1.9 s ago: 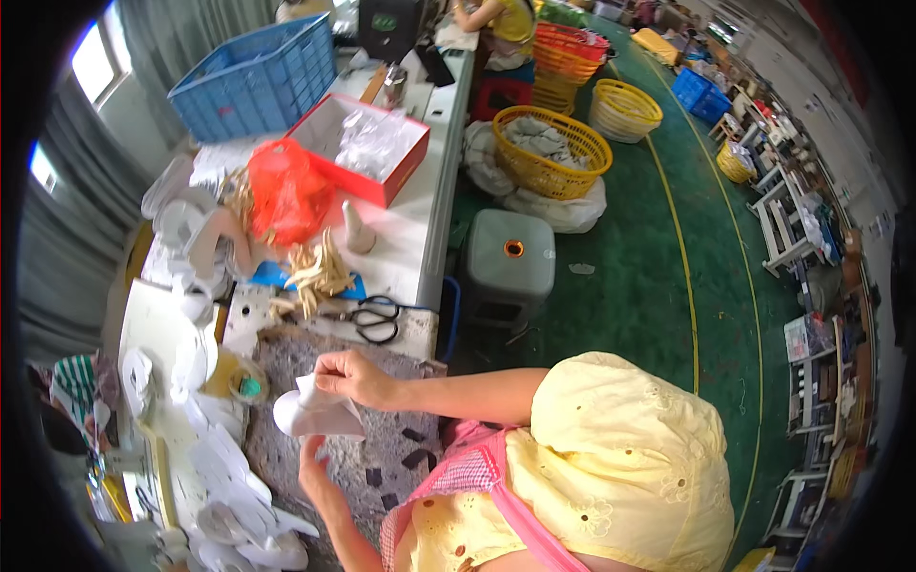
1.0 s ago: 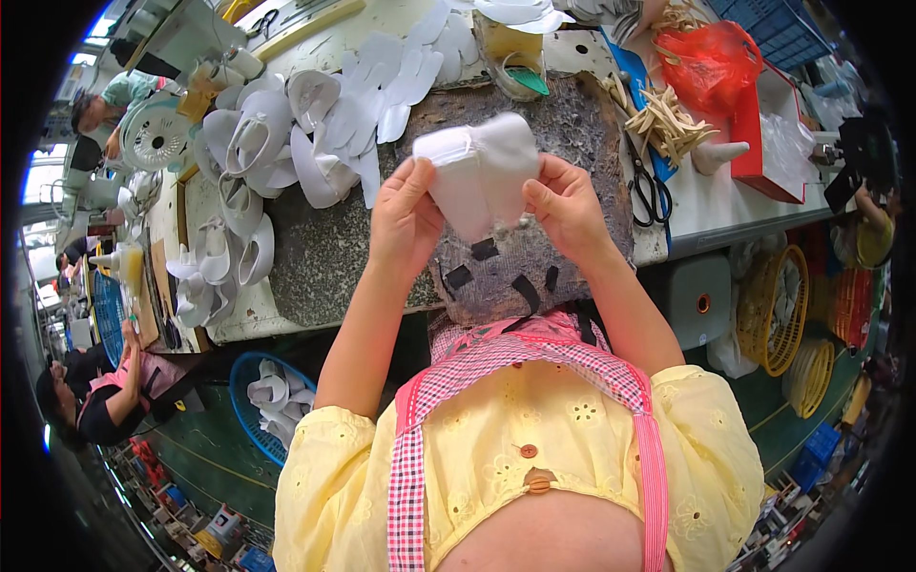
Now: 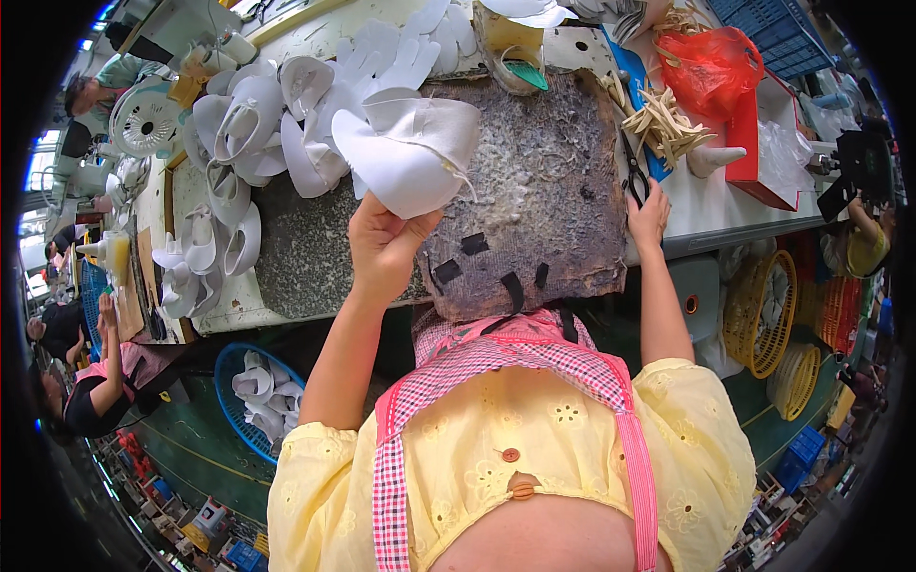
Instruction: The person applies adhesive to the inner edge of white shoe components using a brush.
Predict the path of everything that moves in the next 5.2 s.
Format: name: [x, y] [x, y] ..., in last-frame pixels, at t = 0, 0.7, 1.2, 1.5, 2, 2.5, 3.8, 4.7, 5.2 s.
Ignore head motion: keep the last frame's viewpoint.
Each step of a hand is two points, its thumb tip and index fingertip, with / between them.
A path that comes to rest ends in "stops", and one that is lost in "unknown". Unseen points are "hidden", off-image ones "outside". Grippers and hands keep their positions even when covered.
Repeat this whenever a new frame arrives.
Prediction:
white shoe upper: [411, 150] [466, 142] [470, 159] [479, 158] [478, 153] [485, 174] [600, 335] [516, 240] [465, 202]
black-handled scissors: [634, 172] [606, 203] [558, 203] [558, 202] [556, 197] [651, 211] [641, 200] stops
left hand: [434, 213]/[424, 179] [472, 181]/[455, 135] [474, 205]/[457, 151] [483, 203]/[465, 153] [495, 206]/[483, 159] [454, 209]/[452, 156] [566, 364]/[607, 319] [503, 230]/[516, 229] [449, 205]/[451, 196]
right hand: [632, 197]/[653, 178] [596, 264]/[621, 186] [559, 256]/[573, 177] [558, 259]/[575, 175] [561, 249]/[576, 179] [642, 234]/[664, 210] [591, 349]/[602, 345] [519, 270]/[536, 254] [499, 204]/[483, 201]

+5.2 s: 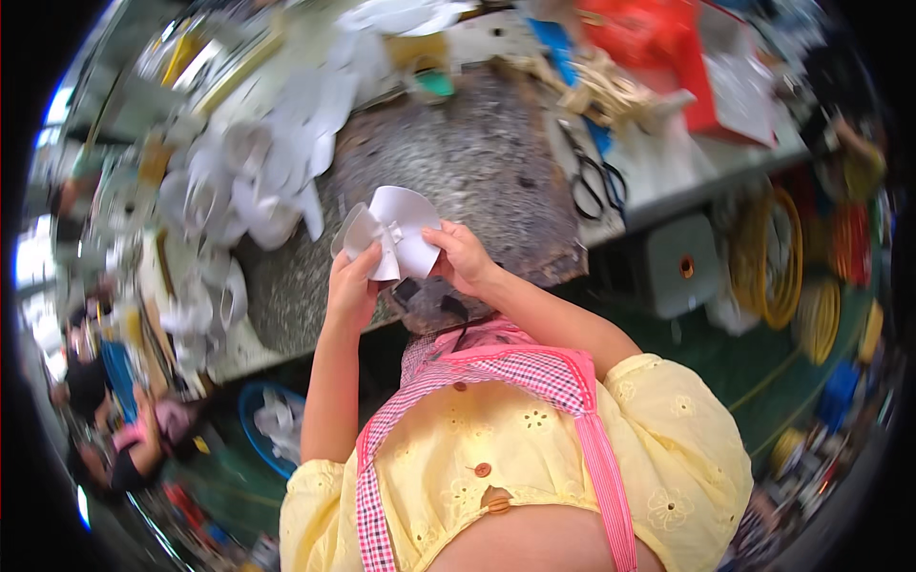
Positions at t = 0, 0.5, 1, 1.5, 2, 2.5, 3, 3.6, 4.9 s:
white shoe upper: [391, 233] [362, 227] [363, 216] [364, 213] [367, 213] [357, 210] [357, 213] [339, 222] [336, 222]
green glue brush: [434, 83] [429, 76] [435, 74] [391, 180] [374, 165] [427, 66] [474, 58] [386, 191] [359, 171]
left hand: [373, 242]/[377, 230] [348, 222]/[361, 224] [344, 208]/[368, 204] [340, 207]/[359, 200] [338, 208]/[359, 202] [379, 201]/[367, 223] [380, 237]/[370, 228] [334, 226]/[339, 218] [309, 225]/[331, 207]
right hand: [422, 226]/[410, 226] [431, 80]/[424, 68] [436, 68]/[435, 60] [392, 169]/[392, 167] [383, 166]/[375, 162] [425, 61]/[429, 60] [474, 49]/[476, 52] [385, 177]/[388, 179] [364, 173]/[359, 168]

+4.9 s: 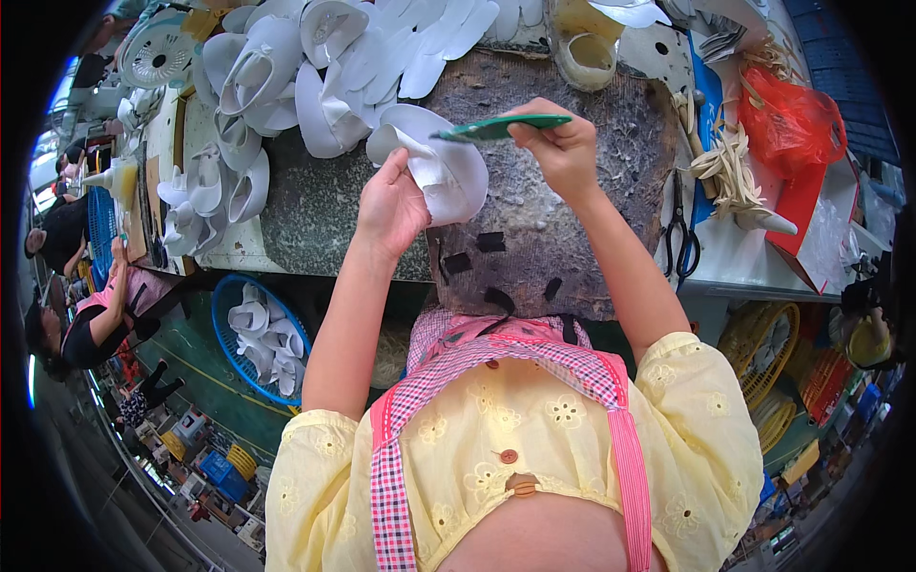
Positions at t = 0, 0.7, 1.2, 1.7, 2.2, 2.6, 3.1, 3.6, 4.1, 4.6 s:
white shoe upper: [434, 162] [453, 164] [466, 168] [452, 162] [454, 167] [450, 176] [447, 164] [466, 158] [423, 154] [409, 145]
green glue brush: [498, 127] [649, 50] [602, 137] [494, 182] [606, 63] [620, 40] [621, 42] [599, 148] [534, 186] [483, 163]
left hand: [401, 151]/[434, 141] [448, 182]/[437, 176] [480, 153]/[465, 160] [427, 141]/[440, 138] [460, 166]/[445, 167] [412, 199]/[408, 198] [457, 199]/[451, 179] [443, 147]/[472, 147] [382, 142]/[418, 126] [377, 130]/[429, 109]
right hand: [505, 135]/[505, 127] [654, 44]/[660, 42] [627, 127]/[623, 126] [498, 179]/[495, 174] [614, 58]/[613, 59] [627, 35]/[634, 32] [632, 37]/[637, 31] [623, 139]/[618, 139] [535, 187]/[530, 181] [497, 170]/[488, 159]

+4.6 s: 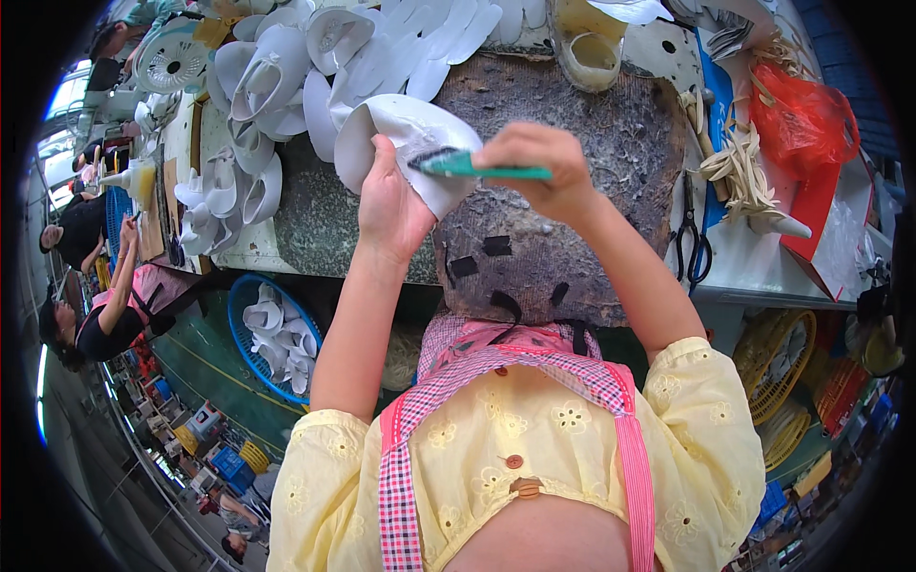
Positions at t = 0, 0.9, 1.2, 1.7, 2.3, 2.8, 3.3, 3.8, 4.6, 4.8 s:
white shoe upper: [408, 150] [445, 163] [429, 157] [411, 170] [434, 173] [433, 177] [431, 183] [441, 187] [450, 203] [429, 195]
green glue brush: [477, 167] [561, 141] [538, 117] [610, 45] [634, 94] [507, 194] [522, 147] [467, 147] [503, 114] [501, 149]
left hand: [377, 136]/[427, 114] [366, 164]/[437, 141] [352, 170]/[418, 135] [330, 195]/[395, 147] [352, 135]/[441, 128] unknown
right hand: [492, 174]/[481, 162] [566, 132]/[562, 136] [556, 107]/[548, 115] [607, 45]/[615, 47] [654, 84]/[651, 85] [519, 174]/[511, 168] [526, 153]/[523, 144] [481, 162]/[485, 148] [517, 101]/[515, 101] [511, 148]/[510, 142]

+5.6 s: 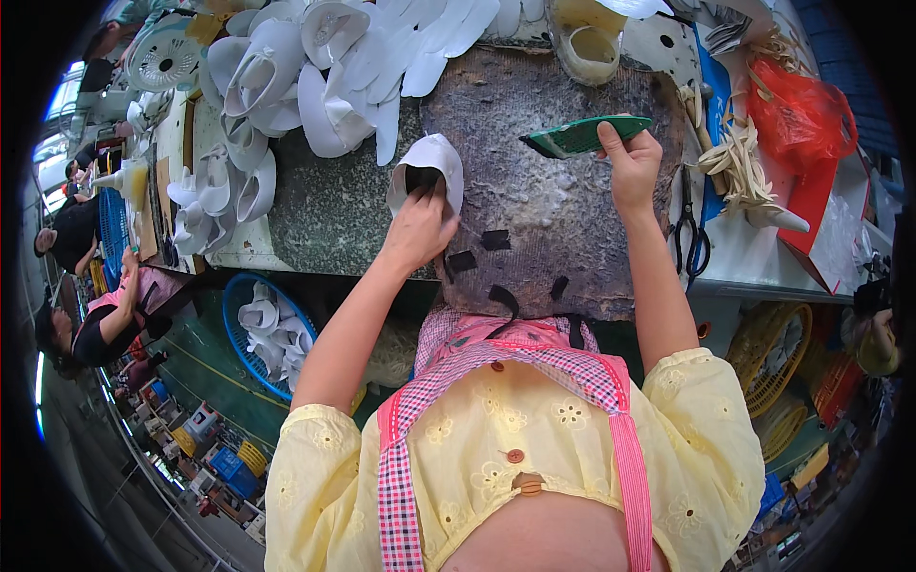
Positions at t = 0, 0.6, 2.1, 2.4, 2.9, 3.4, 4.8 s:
white shoe upper: [428, 172] [446, 177] [428, 180] [255, 209] [187, 158] [196, 139] [196, 139]
green glue brush: [582, 136] [502, 169] [477, 177] [455, 104] [473, 139] [449, 148] [473, 158]
white shoe upper: [212, 183] [212, 183] [212, 183] [212, 183] [212, 183] [221, 176] [203, 165]
white shoe upper: [245, 140] [245, 140] [245, 140] [245, 140] [245, 140] [245, 140] [197, 130]
left hand: [457, 214]/[444, 186] [436, 162]/[458, 162] [326, 171]/[406, 138] [194, 231]/[237, 192] [172, 148]/[167, 146] [235, 167]/[226, 166] [208, 151]/[206, 143]
right hand: [604, 123]/[602, 129] [523, 138]/[519, 151] [489, 157]/[487, 153] [469, 91]/[470, 92] [485, 127]/[491, 132] [455, 137]/[464, 135] [484, 148]/[487, 150]

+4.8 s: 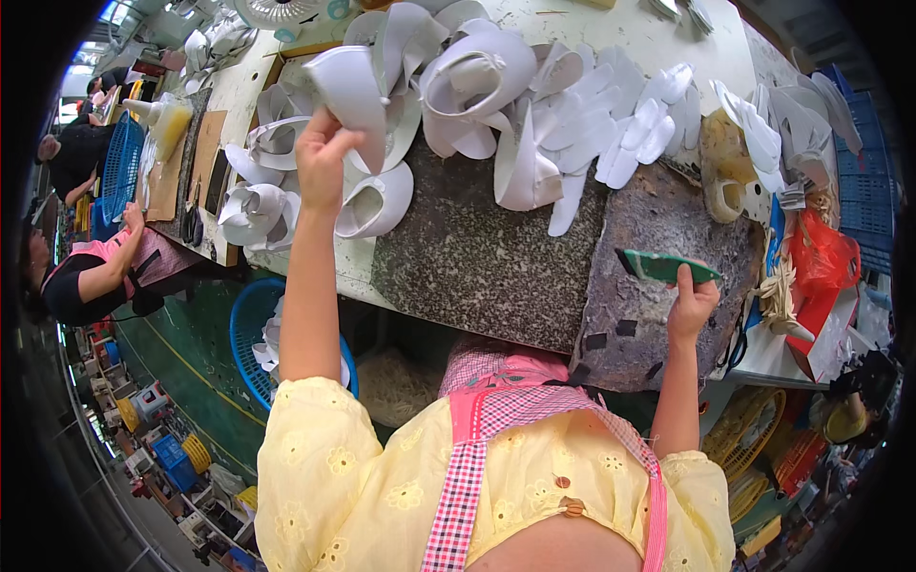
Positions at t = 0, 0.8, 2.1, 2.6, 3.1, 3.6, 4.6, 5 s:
green glue brush: [666, 267] [724, 273] [650, 291] [745, 212] [766, 224] [647, 233] [745, 199] [762, 217]
white shoe upper: [351, 100] [583, 200] [629, 259] [592, 237] [606, 245] [602, 249] [608, 239] [601, 237]
left hand: [364, 137]/[367, 125] [583, 261]/[581, 243] [637, 293]/[630, 273] [599, 251]/[589, 244] [603, 234]/[600, 236] [603, 241]/[601, 238] [619, 266]/[592, 248] [605, 277]/[595, 246]
right hand: [681, 265]/[676, 264] [741, 273]/[735, 271] [663, 273]/[654, 271] [749, 209]/[749, 208] [769, 220]/[766, 222] [659, 231]/[659, 231] [747, 199]/[750, 198] [768, 214]/[765, 215]

